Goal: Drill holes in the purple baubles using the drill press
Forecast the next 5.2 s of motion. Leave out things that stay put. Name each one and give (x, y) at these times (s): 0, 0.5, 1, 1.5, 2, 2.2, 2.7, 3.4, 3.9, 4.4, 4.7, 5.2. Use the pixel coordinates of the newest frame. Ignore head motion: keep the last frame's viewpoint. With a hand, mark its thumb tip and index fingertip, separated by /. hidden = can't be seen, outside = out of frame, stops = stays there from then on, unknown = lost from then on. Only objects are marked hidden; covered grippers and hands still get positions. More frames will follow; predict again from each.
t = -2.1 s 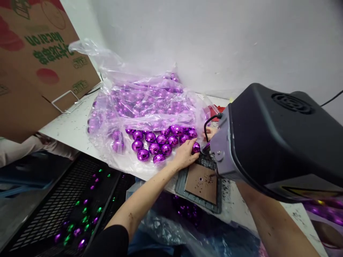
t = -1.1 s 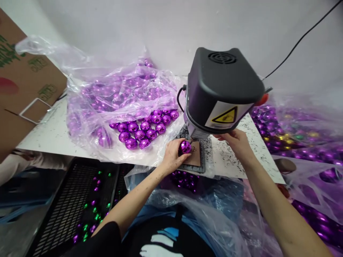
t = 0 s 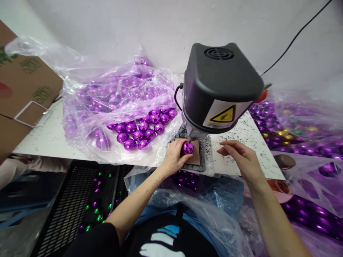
shiny purple bauble: (188, 148) (189, 147) (189, 147) (188, 147) (189, 147) (189, 147) (188, 147) (184, 171) hidden hidden hidden hidden
shiny purple bauble: (159, 128) (159, 128) (159, 128) (159, 128) (159, 128) (159, 128) (159, 128) (159, 128) (156, 126) (175, 144) (181, 143) (188, 147)
drill press lever with red grip: (262, 95) (262, 95) (258, 118) (254, 143) (243, 157) (241, 156) (226, 157) hidden hidden (264, 95) stops
left hand: (191, 154)/(189, 141) (195, 151)/(189, 142) (194, 151)/(190, 142) (193, 151)/(189, 142) (193, 151)/(189, 141) (193, 151)/(189, 142) (193, 151)/(189, 142) (189, 180)/(189, 163) (161, 131)/(166, 126) (179, 145)/(176, 138) (185, 145)/(182, 138) (191, 154)/(189, 140)
right hand: (224, 145)/(220, 144) (272, 116)/(259, 107) unknown

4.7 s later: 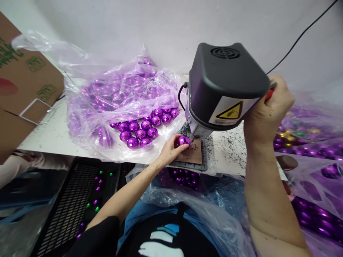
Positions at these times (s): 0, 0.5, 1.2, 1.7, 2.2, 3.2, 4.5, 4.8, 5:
shiny purple bauble: (183, 142) (190, 146) (190, 146) (191, 146) (190, 147) (191, 146) hidden hidden hidden
drill press lever with red grip: (269, 94) (269, 94) (263, 126) (259, 146) (247, 154) (276, 102) (262, 94) stops
left hand: (187, 144)/(184, 137) (193, 153)/(191, 139) (196, 151)/(190, 141) (196, 151)/(191, 142) (195, 151)/(191, 142) (195, 151)/(190, 141) (173, 195)/(173, 171) (174, 187)/(178, 173) (156, 136)/(156, 129)
right hand: (258, 76)/(250, 95) (259, 76)/(251, 95) (260, 77)/(252, 94) (242, 136)/(242, 135) (234, 145)/(231, 138) (261, 87)/(252, 107) unknown

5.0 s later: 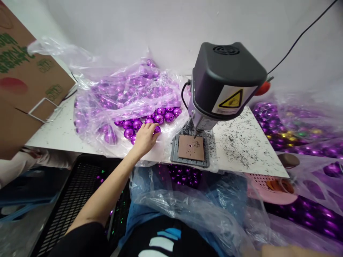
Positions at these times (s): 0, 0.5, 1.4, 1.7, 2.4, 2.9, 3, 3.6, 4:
shiny purple bauble: (155, 130) (165, 132) (192, 144) stops
drill press lever with red grip: (263, 89) (263, 89) (263, 89) (263, 89) (276, 97) (251, 149) (250, 148) (240, 146) (230, 147)
left hand: (160, 133)/(160, 126) (165, 131)/(167, 123) (196, 149)/(193, 137) (198, 148)/(194, 138) stops

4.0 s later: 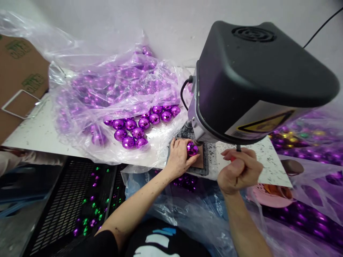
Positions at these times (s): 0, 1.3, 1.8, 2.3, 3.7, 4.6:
shiny purple bauble: (141, 143) (146, 142) (173, 146) (189, 147) (192, 149) (192, 149)
drill press lever with red grip: (236, 161) hidden hidden hidden (266, 166) (268, 156)
left hand: (197, 153)/(193, 143) (146, 146)/(149, 135) (179, 151)/(176, 140) (194, 154)/(189, 140) (197, 154)/(192, 143) (196, 154)/(192, 143)

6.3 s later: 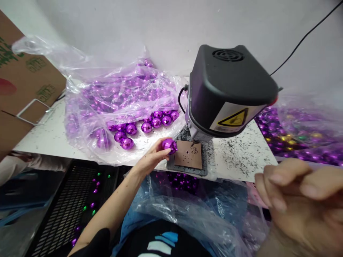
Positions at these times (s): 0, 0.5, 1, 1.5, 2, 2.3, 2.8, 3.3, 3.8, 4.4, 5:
shiny purple bauble: (169, 146) (185, 149) (191, 150) (191, 149) (191, 149) (191, 149) (191, 149) (190, 150) hidden hidden hidden
shiny purple bauble: (146, 128) (146, 128) (146, 128) (146, 128) (146, 128) (146, 128) (146, 128) (146, 128) (146, 128) (152, 131) (182, 148)
drill press lever with red grip: (274, 99) (274, 99) (274, 99) (262, 132) (253, 156) (249, 159) (242, 160) (277, 128) (277, 112) (278, 92) (276, 98)
left hand: (169, 147)/(170, 138) (190, 155)/(185, 142) (193, 155)/(191, 145) (195, 154)/(191, 145) (194, 153)/(191, 145) (195, 153)/(191, 145) (194, 153)/(190, 146) (195, 154)/(190, 144) (174, 167)/(171, 151) (151, 126)/(154, 125) (186, 148)/(185, 141)

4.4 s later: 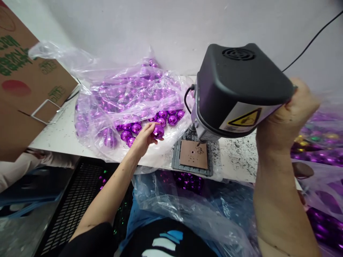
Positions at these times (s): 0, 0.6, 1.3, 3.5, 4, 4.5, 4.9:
shiny purple bauble: (158, 131) (188, 148) (196, 151) (189, 164) hidden hidden hidden
shiny purple bauble: (131, 142) (131, 142) (131, 142) (131, 142) (133, 143) (163, 150) (182, 150)
left hand: (157, 126)/(160, 125) (192, 149)/(190, 141) (200, 153)/(198, 146) (198, 172)/(192, 157) (140, 148)/(142, 139) (160, 145)/(168, 145) (190, 156)/(183, 143)
right hand: (281, 77)/(270, 102) (287, 79)/(268, 101) (290, 77)/(267, 103) unknown

